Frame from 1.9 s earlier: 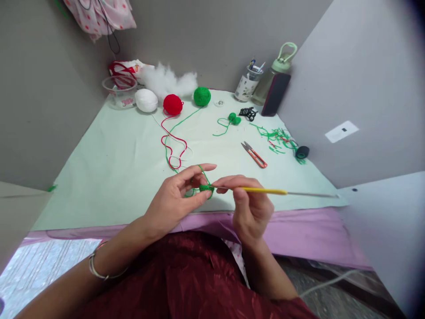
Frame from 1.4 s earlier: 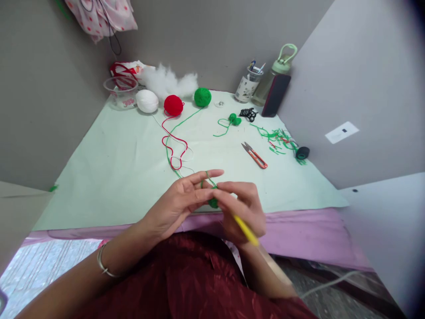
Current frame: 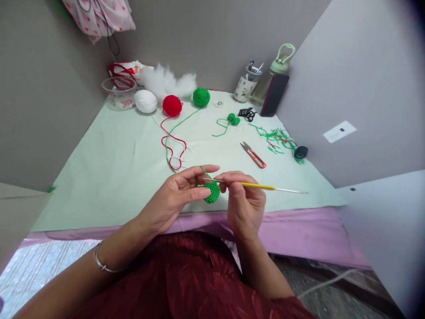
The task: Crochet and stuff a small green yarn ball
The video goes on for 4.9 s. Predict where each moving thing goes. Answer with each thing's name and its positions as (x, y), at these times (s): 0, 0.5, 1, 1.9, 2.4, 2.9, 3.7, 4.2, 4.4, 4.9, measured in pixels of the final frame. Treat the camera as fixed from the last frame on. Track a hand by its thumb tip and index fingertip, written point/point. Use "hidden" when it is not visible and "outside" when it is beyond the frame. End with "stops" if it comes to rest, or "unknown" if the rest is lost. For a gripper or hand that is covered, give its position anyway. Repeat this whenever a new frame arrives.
yellow-handled crochet hook: (254, 185) (253, 178) (249, 180) (254, 175) (240, 234) (234, 230) (255, 184) (249, 194) (251, 187) (250, 186)
small green crochet piece: (212, 192) (217, 187) (222, 194) (211, 194) (207, 188) (207, 198) (204, 192) (208, 193) stops
left hand: (214, 191)/(218, 169) (213, 197)/(213, 158) (219, 201)/(218, 161) (213, 192)/(215, 165) (211, 187)/(210, 162) (213, 186)/(216, 166) (211, 186)/(215, 164) (216, 191)/(216, 166) (217, 192)/(216, 166) (216, 189)/(211, 160)
right hand: (230, 182)/(221, 181) (237, 177)/(228, 179) (234, 179)/(225, 180) (242, 176)/(229, 181) (218, 202)/(210, 194) (214, 199)/(206, 193) (238, 183)/(229, 183) (227, 187)/(218, 185) (229, 183)/(221, 182) (227, 185)/(221, 182)

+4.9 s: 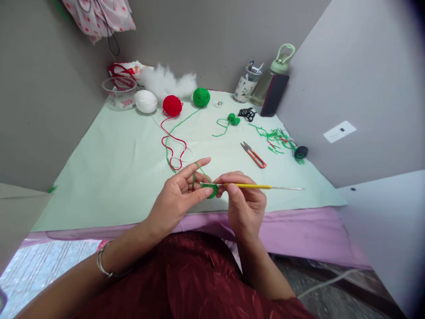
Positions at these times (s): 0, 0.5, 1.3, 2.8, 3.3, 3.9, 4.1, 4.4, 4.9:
yellow-handled crochet hook: (251, 186) (253, 182) (252, 227) (248, 178) (246, 177) (250, 175) (256, 179) (260, 203) (238, 237)
small green crochet piece: (211, 191) (211, 192) (207, 190) (221, 197) (211, 194) (210, 194) (210, 194) (207, 191) (207, 189)
left hand: (216, 189)/(211, 160) (214, 187)/(212, 160) (210, 189)/(208, 162) (214, 199)/(221, 172) (210, 198)/(220, 172) (211, 192)/(218, 169) (210, 193)/(217, 170) (208, 190)/(215, 172) (210, 186)/(212, 168)
right hand: (228, 185)/(221, 182) (235, 181)/(226, 181) (221, 203)/(213, 196) (234, 178)/(226, 180) (235, 176)/(226, 179) (239, 176)/(229, 182) (240, 180)/(230, 184) (229, 197)/(220, 194) (214, 205)/(209, 198)

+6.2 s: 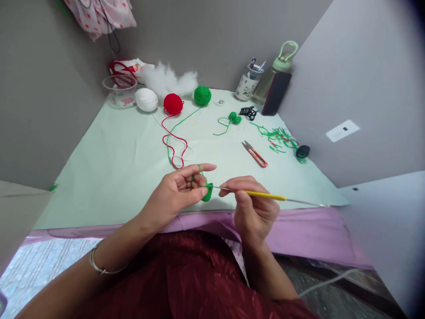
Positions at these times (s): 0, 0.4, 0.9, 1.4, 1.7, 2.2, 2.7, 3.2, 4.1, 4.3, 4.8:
yellow-handled crochet hook: (260, 194) (260, 194) (259, 192) (245, 220) (232, 227) (245, 222) (245, 221) (262, 200) (258, 198) (258, 210) (233, 242)
left hand: (211, 190)/(215, 168) (208, 193)/(217, 172) (205, 195)/(217, 176) (214, 189)/(213, 165) (215, 184)/(215, 165) (216, 187)/(213, 163) (214, 188)/(215, 168) (210, 196)/(218, 172) (211, 189)/(216, 173) (209, 184)/(215, 174) (204, 181)/(205, 178)
right hand: (237, 189)/(228, 188) (240, 190)/(233, 190) (238, 190)/(230, 190) (219, 199)/(214, 192) (213, 198)/(208, 192) (221, 195)/(215, 191) (221, 197)/(216, 190) (241, 194)/(233, 193) (239, 193)/(232, 188) (232, 200)/(226, 193) (217, 213)/(210, 205)

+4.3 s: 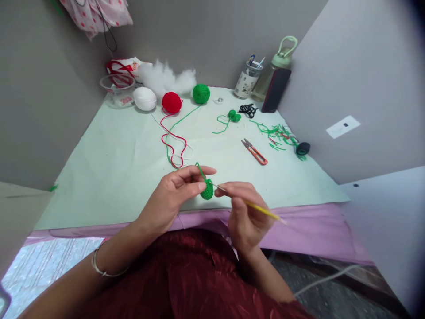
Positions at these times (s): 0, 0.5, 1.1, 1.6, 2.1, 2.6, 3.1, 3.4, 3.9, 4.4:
yellow-handled crochet hook: (257, 207) (233, 240) (218, 228) (246, 218) (247, 197) (228, 233) (225, 231) (246, 196) (250, 215) (251, 215)
small green crochet piece: (207, 189) (203, 187) (200, 181) (205, 185) (206, 183) (205, 183) (204, 181) (207, 184) (209, 181) (207, 185)
left hand: (208, 183)/(214, 172) (203, 179)/(204, 177) (201, 176)/(205, 176) (205, 177)/(207, 170) (205, 175)/(206, 168) (202, 180)/(208, 173) (200, 180)/(206, 175) (204, 179)/(206, 172) stops
right hand: (232, 199)/(226, 191) (216, 211)/(210, 203) (210, 210)/(195, 202) (223, 203)/(218, 197) (228, 193)/(222, 190) (218, 215)/(200, 205) (216, 214)/(197, 207) (231, 192)/(227, 189) (220, 200)/(216, 193) (224, 203)/(218, 194)

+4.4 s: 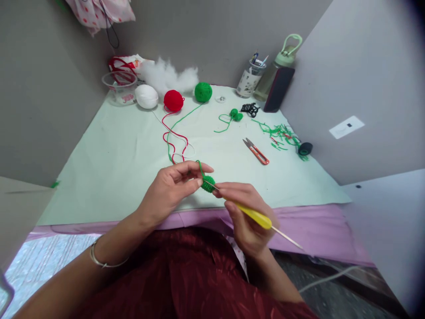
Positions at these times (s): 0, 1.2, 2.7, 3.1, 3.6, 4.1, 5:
yellow-handled crochet hook: (253, 214) (262, 201) (273, 186) (270, 186) (264, 187) (249, 183) (265, 184)
small green crochet piece: (209, 183) (213, 182) (203, 184) (205, 186) (206, 190) (213, 192) (210, 190)
left hand: (205, 179)/(210, 172) (210, 181)/(214, 173) (208, 178)/(213, 172) (209, 179)/(211, 177) (211, 182)/(213, 181) (215, 186)/(211, 150) (212, 185)/(213, 156)
right hand: (225, 202)/(220, 192) (237, 196)/(230, 186) (253, 179)/(243, 178) (249, 180)/(240, 179) (242, 183)/(234, 180) (230, 181)/(223, 177) (245, 182)/(231, 183)

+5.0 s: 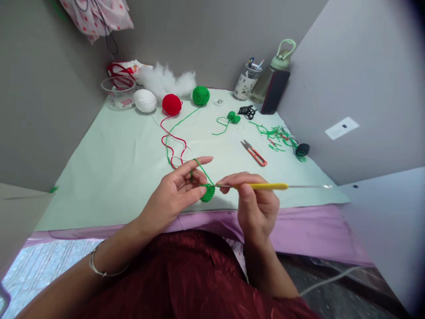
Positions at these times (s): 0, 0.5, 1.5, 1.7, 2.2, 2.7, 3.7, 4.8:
yellow-handled crochet hook: (262, 186) (263, 221) (256, 184) (258, 183) (259, 219) (247, 231) (264, 197) (258, 181)
left hand: (209, 187)/(211, 159) (210, 187)/(210, 160) (211, 188)/(207, 155) (210, 188)/(209, 157) (208, 187)/(207, 158) (212, 191)/(208, 160) (203, 188)/(207, 161) (211, 190)/(218, 165)
right hand: (242, 184)/(228, 185) (232, 203)/(221, 195) (237, 182)/(231, 182) (238, 184)/(231, 186) (226, 204)/(216, 200) (219, 202)/(212, 195) (241, 192)/(234, 190) (243, 180)/(236, 184)

